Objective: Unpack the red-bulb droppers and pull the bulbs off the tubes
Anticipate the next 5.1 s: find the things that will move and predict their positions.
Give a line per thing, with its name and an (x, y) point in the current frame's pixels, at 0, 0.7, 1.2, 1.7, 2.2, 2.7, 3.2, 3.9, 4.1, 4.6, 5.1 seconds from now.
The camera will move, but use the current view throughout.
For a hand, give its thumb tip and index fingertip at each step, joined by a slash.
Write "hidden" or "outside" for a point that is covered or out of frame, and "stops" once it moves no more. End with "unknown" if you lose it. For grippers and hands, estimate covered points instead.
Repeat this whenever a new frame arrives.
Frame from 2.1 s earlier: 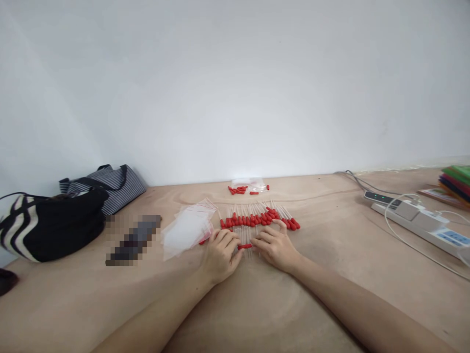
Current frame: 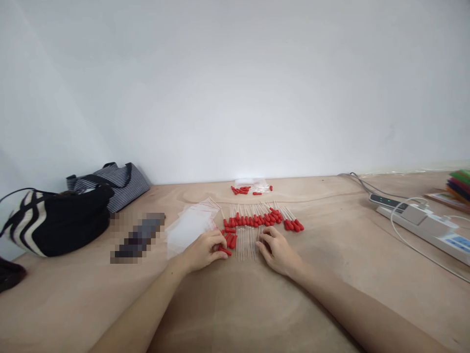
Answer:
red rubber dropper bulb: (225, 251) (228, 258) (236, 281) (231, 243) hidden hidden hidden hidden hidden hidden hidden
red rubber dropper bulb: (226, 224) (226, 224) (225, 224) (214, 218) (240, 241) (249, 244) (249, 246) (211, 249) (219, 247) (218, 244) hidden
clear glass dropper tube: hidden hidden (222, 211) (215, 200) (254, 237) (260, 244) (258, 246) (257, 231) (254, 237) (255, 244) (257, 245)
red rubber dropper bulb: hidden hidden (195, 251) (195, 251) (195, 251) (195, 251) (195, 251) (196, 250) (196, 250) (197, 249) (207, 235)
left hand: (228, 254)/(224, 253) (229, 236)/(227, 236) (228, 218)/(222, 222) (213, 216)/(213, 222) (240, 243)/(241, 243) (249, 246)/(249, 245) (239, 244)/(245, 246) (216, 248)/(216, 250) (218, 250)/(221, 243) (196, 251)/(196, 251) (209, 237)/(209, 237)
right hand: (259, 244)/(258, 244) (264, 251)/(257, 245) (240, 288)/(238, 273) (232, 239)/(234, 240) (266, 246)/(266, 223) (261, 245)/(258, 243) (271, 247)/(252, 243) (264, 238)/(257, 240) (260, 240)/(255, 243) (257, 242)/(255, 239) (261, 239)/(258, 236)

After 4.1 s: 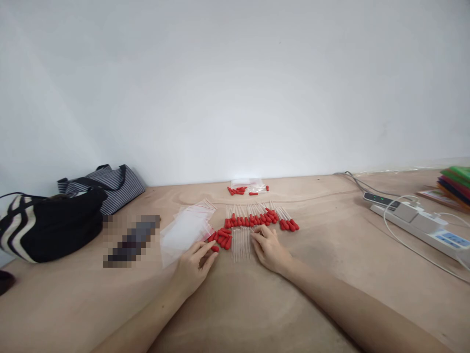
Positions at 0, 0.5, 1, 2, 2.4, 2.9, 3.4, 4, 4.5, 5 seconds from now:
red rubber dropper bulb: (191, 252) (192, 251) (202, 237) (202, 237) hidden hidden hidden hidden hidden hidden
red rubber dropper bulb: (227, 224) (227, 224) (227, 224) (227, 224) (232, 215) (232, 231) (243, 246) (244, 248) (211, 229) (212, 230)
clear glass dropper tube: hidden (226, 211) (226, 211) (226, 211) (235, 217) (248, 226) (253, 245) (253, 247) (261, 231) (260, 245)
pile of clear plastic bags: (184, 230) (184, 230) (184, 230) (189, 222) (185, 227) stops
left hand: (214, 253)/(217, 245) (191, 254)/(192, 254) (204, 239)/(204, 239) (185, 215)/(179, 213) (239, 215)/(231, 217) (235, 231)/(233, 232) (245, 247)/(246, 244) (242, 246)/(244, 247) (211, 232)/(214, 225) (211, 234)/(209, 233)
right hand: (256, 241)/(251, 244) (253, 243)/(251, 240) (257, 240)/(254, 237) (258, 241)/(256, 242) (260, 242)/(259, 245) (259, 240)/(256, 223) (255, 246)/(247, 245) (264, 247)/(244, 244) (272, 236)/(261, 231) (262, 241)/(256, 238)

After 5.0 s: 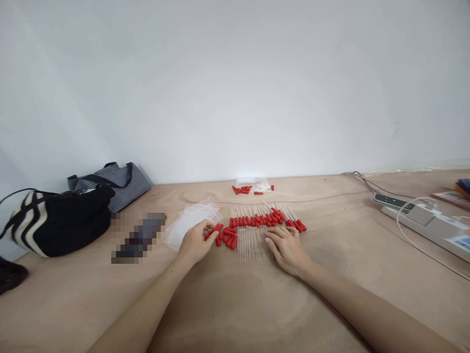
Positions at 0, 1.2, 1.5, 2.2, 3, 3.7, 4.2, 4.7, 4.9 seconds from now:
red rubber dropper bulb: (232, 223) (231, 220) (231, 221) (245, 241) (254, 245) (246, 244) (219, 227) (210, 234) (208, 239)
clear glass dropper tube: (231, 211) hidden hidden (257, 236) (262, 244) (263, 243) (271, 229) (268, 241) (267, 242)
left hand: (216, 232)/(215, 232) (238, 220)/(230, 225) (234, 218)/(228, 223) (244, 241)/(244, 243) (254, 245)/(254, 244) (242, 243)/(244, 245) (223, 229)/(220, 225) (217, 233)/(212, 234) (211, 242)/(207, 243)
right hand: (268, 241)/(262, 238) (261, 259)/(253, 239) unknown

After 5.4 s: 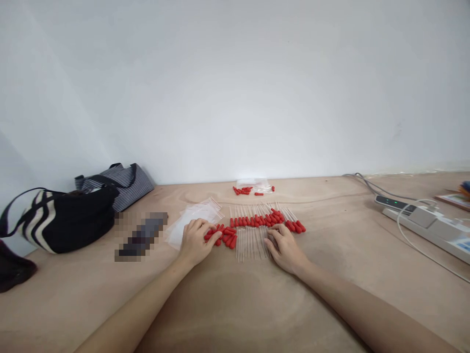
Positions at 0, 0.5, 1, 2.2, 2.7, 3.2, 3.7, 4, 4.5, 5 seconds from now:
red rubber dropper bulb: (232, 224) (234, 222) (241, 236) (252, 249) (253, 250) (241, 246) (215, 221) (223, 216) hidden hidden
clear glass dropper tube: (231, 212) (242, 222) (255, 235) (260, 248) (261, 249) (264, 243) (275, 230) (271, 241) hidden hidden
clear glass dropper tube: hidden hidden hidden hidden hidden hidden hidden (236, 211) (236, 211) (242, 220)
left hand: (220, 232)/(216, 231) (234, 214)/(227, 216) (235, 235)/(239, 233) (249, 249)/(247, 251) (247, 248)/(248, 250) (237, 245)/(241, 247) (213, 224)/(218, 218) (223, 219)/(224, 219) (234, 215)/(230, 219) (237, 214)/(232, 213)
right hand: (267, 240)/(265, 236) (267, 240)/(266, 238) (268, 240)/(262, 221) (266, 247)/(256, 248) (267, 247)/(258, 249) (274, 242)/(267, 243) (284, 237)/(271, 230) (276, 239)/(268, 238) (269, 248)/(269, 235) (261, 263)/(261, 230)

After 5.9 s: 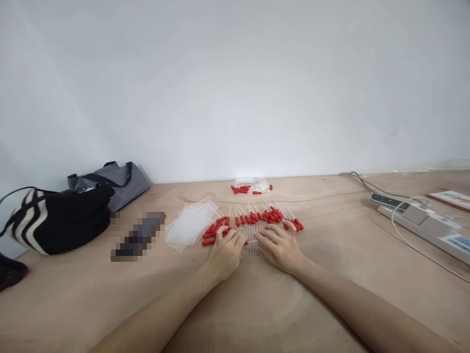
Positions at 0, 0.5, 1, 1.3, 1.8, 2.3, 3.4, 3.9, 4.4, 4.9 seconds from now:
red rubber dropper bulb: (245, 242) (245, 242) (247, 248) (247, 247) (217, 225) (207, 227) hidden hidden hidden hidden
clear glass dropper tube: (254, 241) (256, 241) (255, 248) (255, 248) (264, 228) (258, 238) hidden hidden hidden hidden
red rubber dropper bulb: (237, 222) (237, 222) (237, 222) (237, 222) (237, 222) (237, 222) (229, 218) (251, 246) stops
clear glass dropper tube: hidden hidden hidden hidden (235, 210) (235, 210) (237, 206) (260, 244) stops
left hand: (246, 243)/(245, 246) (245, 243)/(245, 244) (243, 248)/(246, 248) (241, 249)/(246, 247) (217, 227)/(219, 222) (209, 225)/(206, 224) (231, 219)/(228, 223) (250, 247)/(250, 245) (251, 246)/(251, 247) (247, 244)/(248, 247)
right hand: (259, 244)/(253, 237) (258, 240)/(255, 240) (262, 246)/(250, 244) (264, 246)/(246, 242) (271, 236)/(260, 230) (263, 238)/(256, 235) (270, 231)/(267, 220) (260, 243)/(256, 242) (266, 243)/(255, 244) (267, 245)/(250, 241)

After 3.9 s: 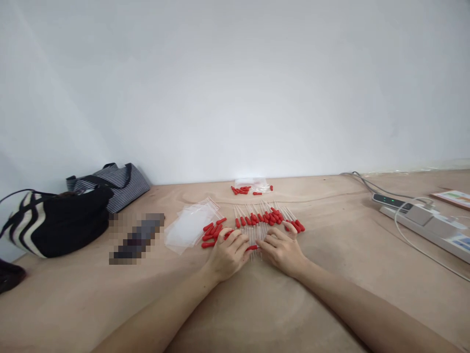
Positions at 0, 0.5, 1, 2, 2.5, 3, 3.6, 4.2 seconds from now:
red rubber dropper bulb: (252, 248) (253, 247) (252, 248) (219, 223) hidden hidden hidden hidden
red rubber dropper bulb: (238, 223) (238, 223) (238, 223) (238, 223) (238, 223) (240, 229) (242, 238) (251, 249)
clear glass dropper tube: hidden hidden hidden (236, 211) (236, 211) (243, 220) (256, 236) (260, 249)
left hand: (251, 249)/(251, 247) (252, 248)/(252, 249) (247, 246)/(249, 250) (218, 226)/(216, 226) (235, 221)/(231, 224) unknown
right hand: (261, 245)/(256, 244) (267, 245)/(256, 245) (268, 247)/(251, 243) (263, 242)/(259, 238) (262, 247)/(260, 239) (261, 255)/(258, 240) (265, 242)/(261, 224) (266, 248)/(254, 246)

